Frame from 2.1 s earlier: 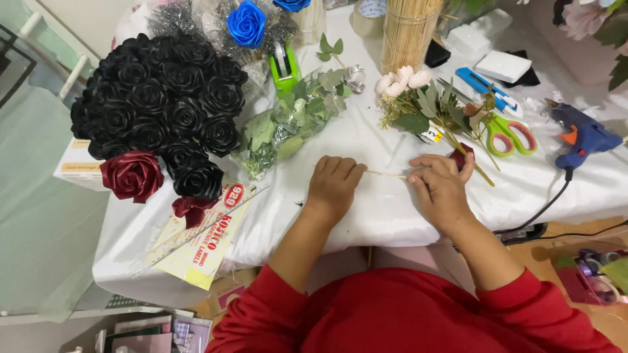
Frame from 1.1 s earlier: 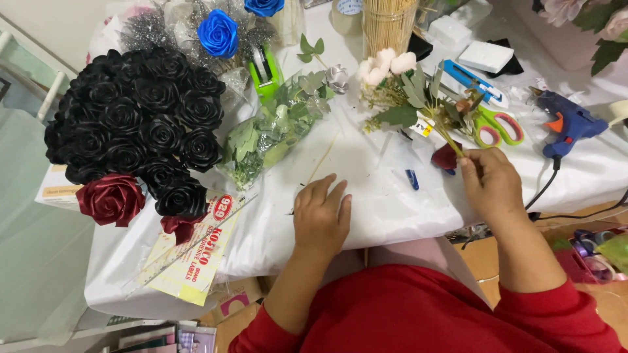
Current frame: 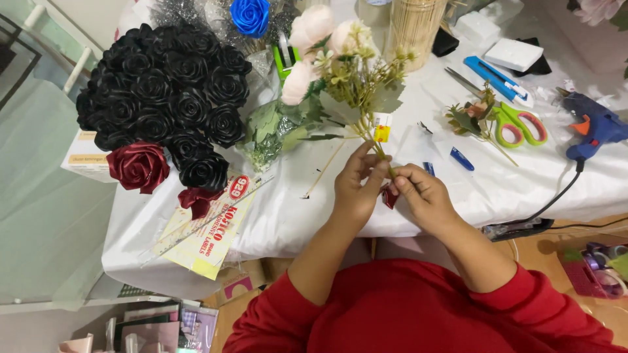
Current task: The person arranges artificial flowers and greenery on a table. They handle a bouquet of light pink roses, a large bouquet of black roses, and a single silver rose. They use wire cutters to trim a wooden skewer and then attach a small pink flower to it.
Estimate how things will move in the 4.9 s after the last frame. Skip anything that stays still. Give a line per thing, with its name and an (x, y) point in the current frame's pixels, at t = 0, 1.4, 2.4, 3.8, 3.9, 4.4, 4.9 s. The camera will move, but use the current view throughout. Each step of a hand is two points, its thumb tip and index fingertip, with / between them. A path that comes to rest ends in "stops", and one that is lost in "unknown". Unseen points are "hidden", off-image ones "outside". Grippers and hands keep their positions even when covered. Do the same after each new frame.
pale pink flower bouquet: (343, 76) (310, 92) (265, 112) (385, 97) (408, 93) (408, 95) (399, 94)
small dark red ribbon petal: (390, 195) (406, 143) (390, 127) (221, 196) stops
left hand: (385, 166)/(373, 143) (325, 185)/(319, 163) (264, 212)/(258, 192) (355, 200)/(356, 182) (370, 198)/(373, 180) (380, 189)/(378, 171) (376, 192)/(371, 175)
right hand: (397, 178)/(386, 180) (424, 165)/(430, 146) (399, 121)/(391, 116) (382, 178)/(382, 182) (399, 176)/(399, 179) (418, 174)/(421, 183) (415, 178)/(412, 156)

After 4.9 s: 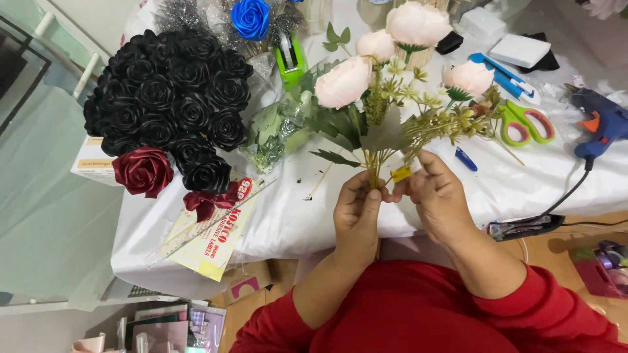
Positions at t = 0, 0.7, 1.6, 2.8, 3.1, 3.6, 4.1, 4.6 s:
pale pink flower bouquet: (397, 93) (401, 101) (410, 125) (368, 133) (393, 120) (416, 119) (404, 113) (371, 88)
left hand: (376, 192)/(370, 175) (386, 197)/(377, 179) (390, 189)/(390, 189) (384, 189)/(383, 187) (388, 184)/(386, 181) (397, 182)/(395, 181) (383, 178)/(383, 178) (385, 184)/(384, 178)
right hand: (415, 178)/(412, 155) (384, 185)/(389, 175) (409, 185)/(411, 193) (403, 174)/(400, 176) (402, 182)/(408, 175) (410, 183)/(418, 177) (393, 188)/(397, 182) (393, 187)/(398, 174)

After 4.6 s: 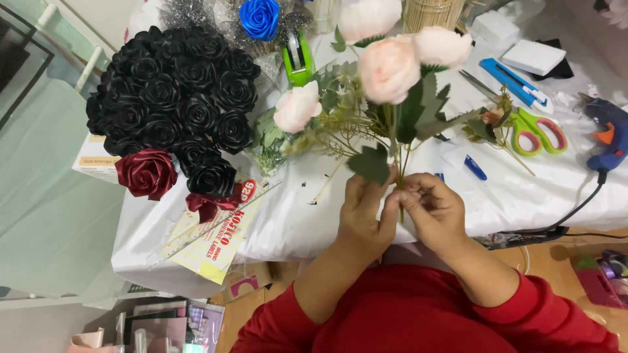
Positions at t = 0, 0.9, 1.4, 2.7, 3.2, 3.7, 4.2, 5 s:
pale pink flower bouquet: (383, 93) (563, 62) (624, 78) (603, 64) (574, 53) (536, 49) (526, 59) (522, 72)
wooden skewer: (332, 175) (332, 175) (351, 153) (368, 132) (372, 130) (371, 131) (378, 141) (473, 163)
left hand: (393, 192)/(393, 186) (419, 202)/(426, 189) (335, 188)/(329, 183) (351, 179)/(351, 171) (354, 177)/(354, 168) (353, 178)/(354, 169) (363, 183)/(365, 173) (406, 220)/(409, 210)
right hand: (400, 194)/(406, 181) (494, 168)/(510, 160) (594, 161)/(608, 160) (618, 154)/outside (607, 135)/(616, 123) (573, 115)/(575, 103) (555, 117)/(557, 100) (466, 158)/(461, 152)

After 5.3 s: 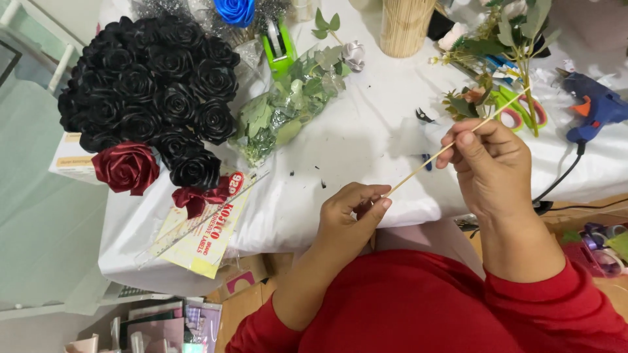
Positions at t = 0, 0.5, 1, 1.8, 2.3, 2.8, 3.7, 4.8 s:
wooden skewer: (457, 140) (449, 148) (411, 164) (409, 149) (414, 143) (464, 135) (400, 147) (400, 147)
plastic bag of green leaves: (289, 103) (289, 103) (289, 103) (289, 103) (289, 103) (291, 100) (292, 138) (285, 142)
silver rose on a stick: (353, 56) (353, 56) (353, 56) (353, 56) (353, 56) (353, 56) (353, 56) outside
left hand: (385, 202)/(388, 192) (391, 225)/(386, 210) (391, 252)/(385, 233) (381, 221)/(376, 205) (346, 176)/(347, 171) (286, 135)/(282, 87) (262, 160)/(273, 129) (307, 122)/(284, 95)
right hand: (461, 136)/(457, 133) (454, 138)/(450, 133) (416, 150)/(412, 148) (418, 137)/(414, 137) (425, 138)/(422, 136) (465, 138)/(465, 131) (415, 133)/(398, 122) outside

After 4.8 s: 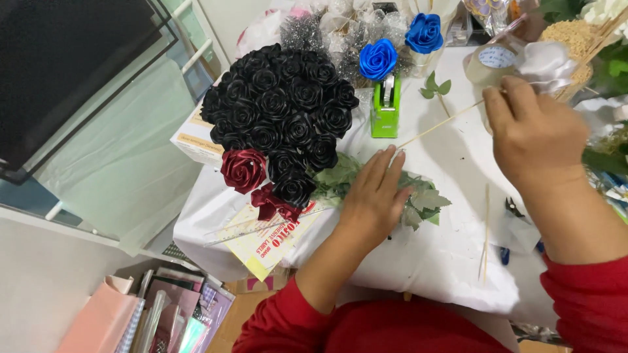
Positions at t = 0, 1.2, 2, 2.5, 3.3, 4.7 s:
silver rose on a stick: (545, 67) (555, 111) (433, 108) (357, 113) (340, 119) (354, 150)
left hand: (411, 186)/(401, 157) (344, 161)/(316, 112) (305, 148)/(302, 117) (288, 140)/(286, 109) (286, 136)/(284, 108) (316, 160)/(308, 125)
right hand: (496, 88)/(494, 87) (436, 144)/(439, 141) (375, 132)/(376, 126) (323, 134)/(319, 129) (312, 137)/(316, 137) (388, 184)/(385, 163)

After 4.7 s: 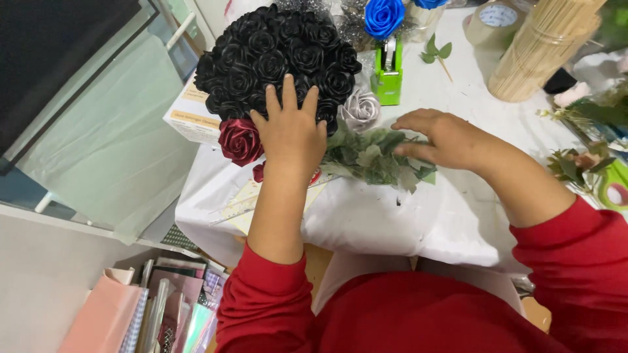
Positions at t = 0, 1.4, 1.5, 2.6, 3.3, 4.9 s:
wooden skewer: (503, 167) (503, 167) (503, 167) (503, 167) (526, 176) (362, 119)
plastic bag of green leaves: (378, 157) (410, 154) (410, 155) (417, 153) (415, 143) (371, 132)
left hand: (322, 127)/(313, 90) (409, 184)/(430, 166) (407, 182)/(427, 164) (435, 189)/(440, 188) (413, 163)/(429, 149) (371, 162)/(379, 156)
right hand: (398, 147)/(393, 126) (451, 193)/(446, 186) (456, 191)/(453, 186) (502, 200)/(510, 186) (511, 208)/(518, 196) outside

